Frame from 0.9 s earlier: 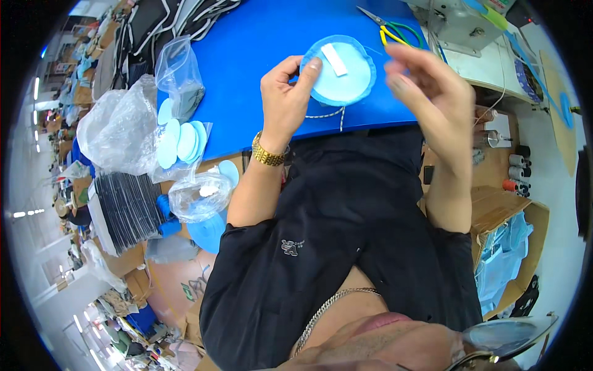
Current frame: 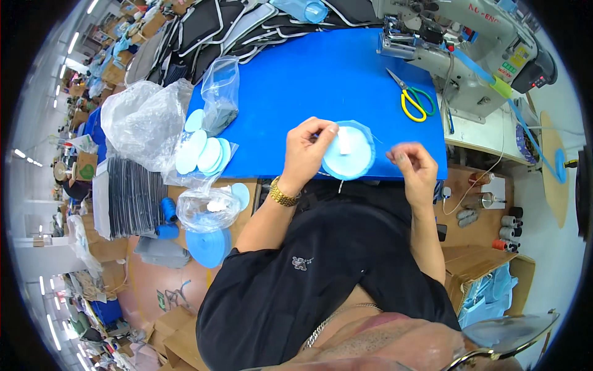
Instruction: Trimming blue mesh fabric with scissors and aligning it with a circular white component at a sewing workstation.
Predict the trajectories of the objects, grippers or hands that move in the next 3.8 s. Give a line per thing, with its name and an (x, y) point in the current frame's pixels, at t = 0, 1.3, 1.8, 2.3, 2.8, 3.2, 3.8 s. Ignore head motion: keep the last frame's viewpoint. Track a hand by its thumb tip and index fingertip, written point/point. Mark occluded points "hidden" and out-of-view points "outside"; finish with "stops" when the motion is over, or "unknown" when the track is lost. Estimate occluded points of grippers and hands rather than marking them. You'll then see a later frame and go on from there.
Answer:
light blue mesh pouch with round base: (348, 150) (354, 164) (267, 166) (225, 210) (211, 229) (185, 301) (185, 323)
left hand: (335, 128)/(337, 130) (337, 145)/(334, 142) (243, 165)/(252, 170) (207, 211)/(212, 212) (204, 225)/(209, 227) (185, 326)/(186, 318) (200, 353)/(198, 340)
right hand: (396, 153)/(398, 156) (359, 145)/(357, 146) (277, 146)/(269, 135) (224, 190)/(228, 189) (194, 210)/(200, 212) (183, 253)/(183, 258) (178, 306)/(180, 306)

